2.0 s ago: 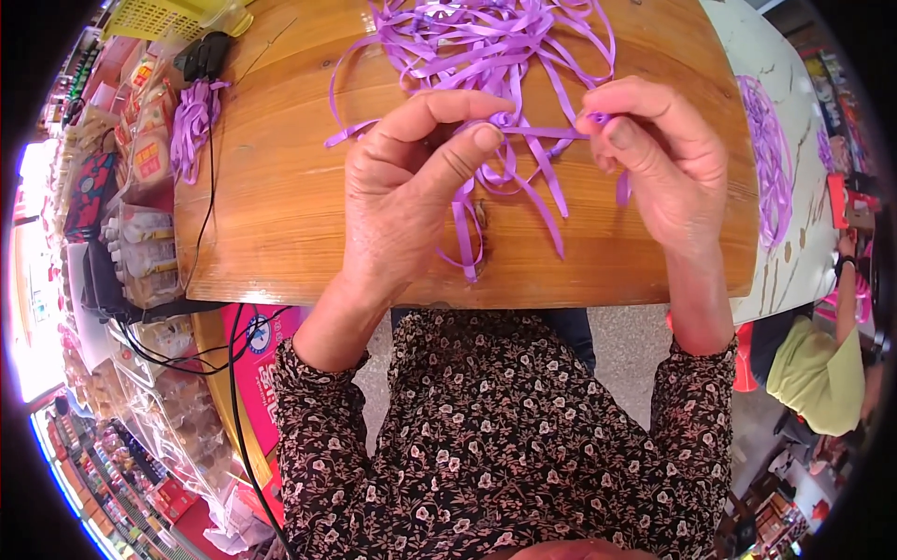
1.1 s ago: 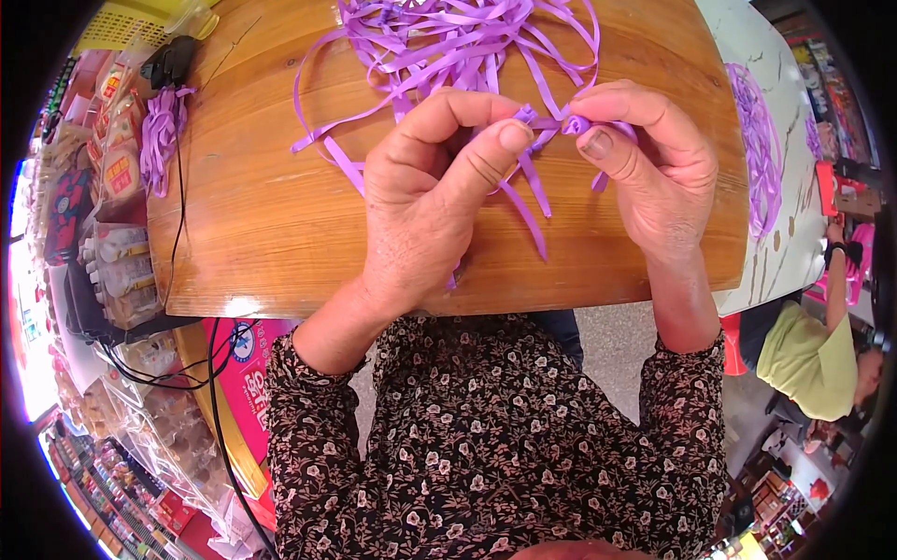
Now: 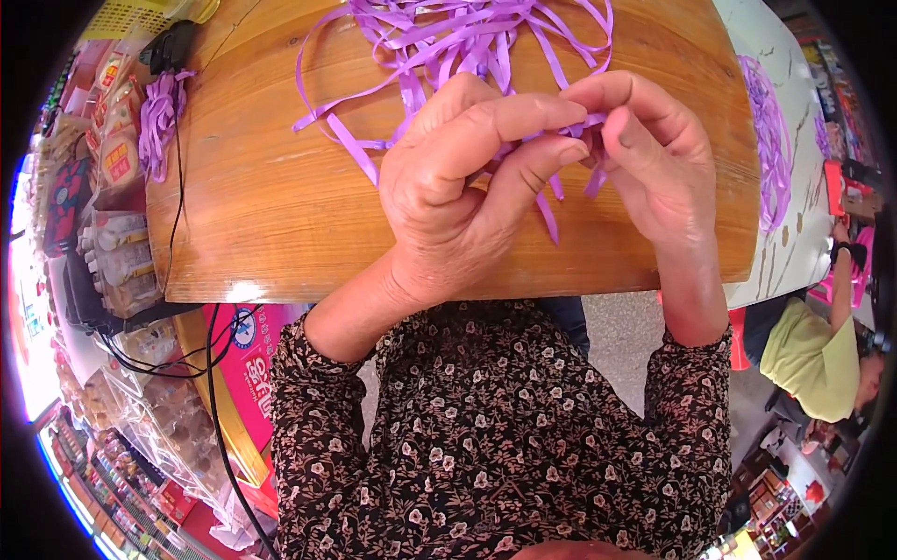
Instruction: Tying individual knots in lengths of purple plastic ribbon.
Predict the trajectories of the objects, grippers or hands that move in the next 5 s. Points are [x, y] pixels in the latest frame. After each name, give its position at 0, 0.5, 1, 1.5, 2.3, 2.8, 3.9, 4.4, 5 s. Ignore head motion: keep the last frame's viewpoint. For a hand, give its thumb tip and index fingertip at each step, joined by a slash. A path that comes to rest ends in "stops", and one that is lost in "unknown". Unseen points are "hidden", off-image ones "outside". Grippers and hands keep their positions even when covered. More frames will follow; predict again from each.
purple ribbon with barrel clasp: [572, 129] [567, 100] [550, 103] [564, 113] [560, 122] [561, 118] [560, 130] [538, 143] [533, 134]
left hand: [556, 141]/[562, 112] [538, 120]/[532, 65] [505, 98]/[508, 84] [544, 130]/[544, 104] [546, 131]/[548, 112] [550, 138]/[549, 112] [542, 147]/[540, 125] [525, 155]/[532, 133] [516, 141]/[526, 132]
right hand: [600, 111]/[576, 93] [610, 102]/[587, 86] [595, 118]/[585, 75] [586, 132]/[582, 93] [577, 140]/[570, 108] [584, 133]/[584, 90] [576, 144]/[577, 112] [556, 150]/[562, 125] [556, 155]/[559, 117]

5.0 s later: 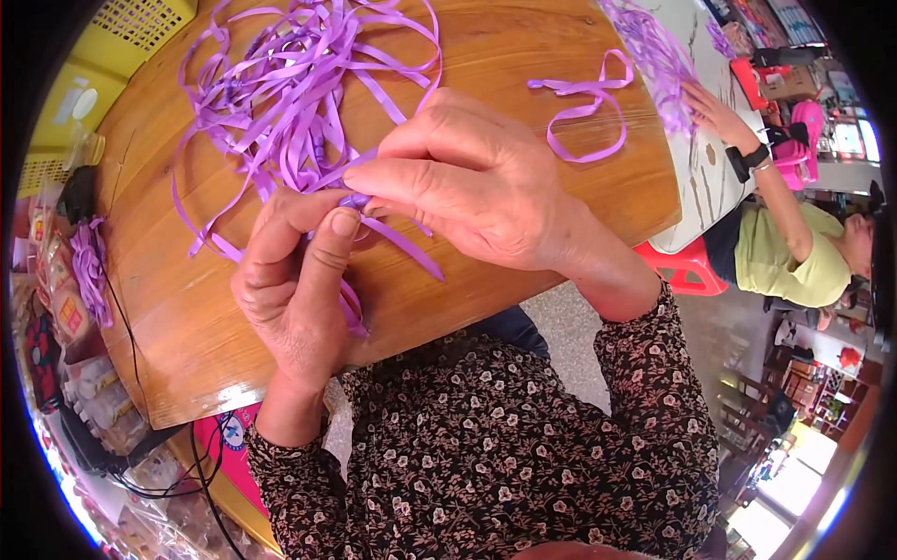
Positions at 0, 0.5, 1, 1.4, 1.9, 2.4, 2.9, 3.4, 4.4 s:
purple ribbon with barrel clasp: [355, 202] [370, 189] [382, 198] [390, 206] [398, 218] [385, 204] [382, 193] [383, 195] [382, 203]
left hand: [344, 214]/[350, 201] [361, 207]/[355, 195] [358, 214]/[357, 192] [376, 225]/[362, 200] [384, 232]/[376, 215] [378, 220]/[381, 211] [367, 213]/[366, 202] [366, 211]/[366, 203] [372, 219]/[369, 203]
right hand: [390, 207]/[363, 179] [405, 196]/[372, 158] [402, 205]/[378, 166] [408, 206]/[389, 170] [410, 237]/[402, 195] [404, 221]/[381, 175] [410, 197]/[390, 159] [410, 196]/[395, 172] [402, 201]/[392, 187]

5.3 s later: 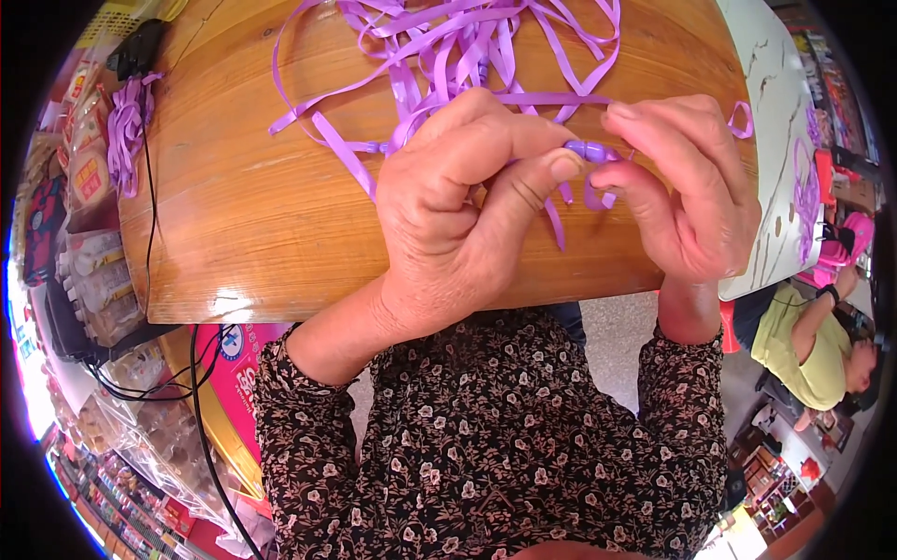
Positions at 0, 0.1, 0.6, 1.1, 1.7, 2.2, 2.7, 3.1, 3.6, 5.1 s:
purple ribbon with barrel clasp: [587, 151] [590, 157] [602, 198] [585, 152] [578, 135] [602, 161] [597, 181] [601, 163] [597, 161] [581, 141]
left hand: [554, 157]/[565, 148] [557, 164]/[566, 148] [559, 202]/[579, 172] [563, 163]/[571, 144] [549, 126]/[562, 140] [587, 178]/[590, 164] [562, 203]/[575, 180] [574, 171]/[590, 145] [570, 171]/[577, 152] [561, 153]/[567, 135]
right hand: [600, 171]/[622, 110] [597, 172]/[615, 121] [587, 218]/[598, 194] [591, 177]/[594, 123] [605, 143]/[602, 111] [614, 166]/[621, 130] [610, 190]/[614, 161] [624, 173]/[619, 152] [612, 177]/[611, 122] [608, 164]/[585, 140]

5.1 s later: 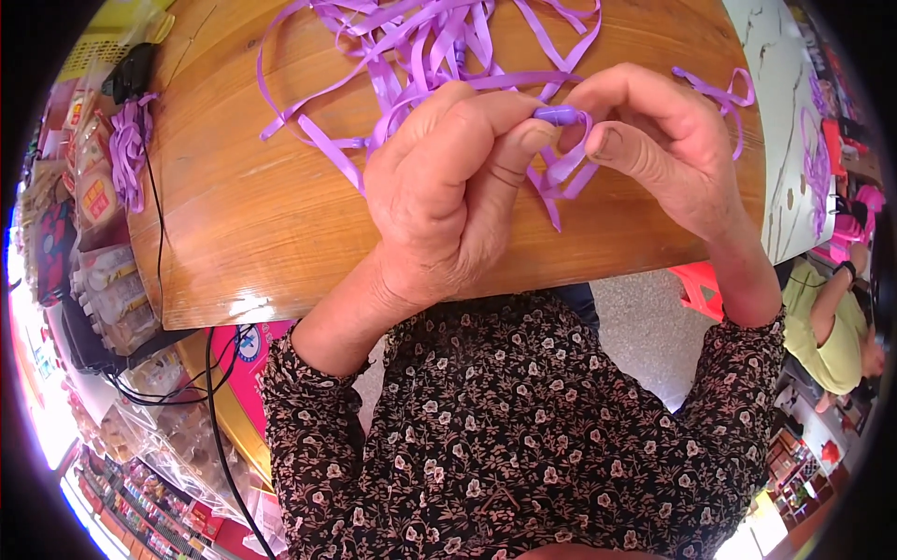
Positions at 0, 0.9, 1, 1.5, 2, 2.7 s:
purple ribbon with barrel clasp: [558, 116] [571, 144] [577, 161] [599, 220] [578, 141] [562, 110]
left hand: [538, 130]/[539, 111] [547, 155]/[555, 134] [547, 172]/[556, 149] [550, 230]/[580, 192] [551, 144]/[562, 117] [531, 109]/[539, 122]
right hand: [588, 136]/[567, 116] [586, 153]/[594, 114] [588, 168]/[592, 144] [613, 200]/[585, 227] [626, 156]/[569, 148] [671, 110]/[634, 114]

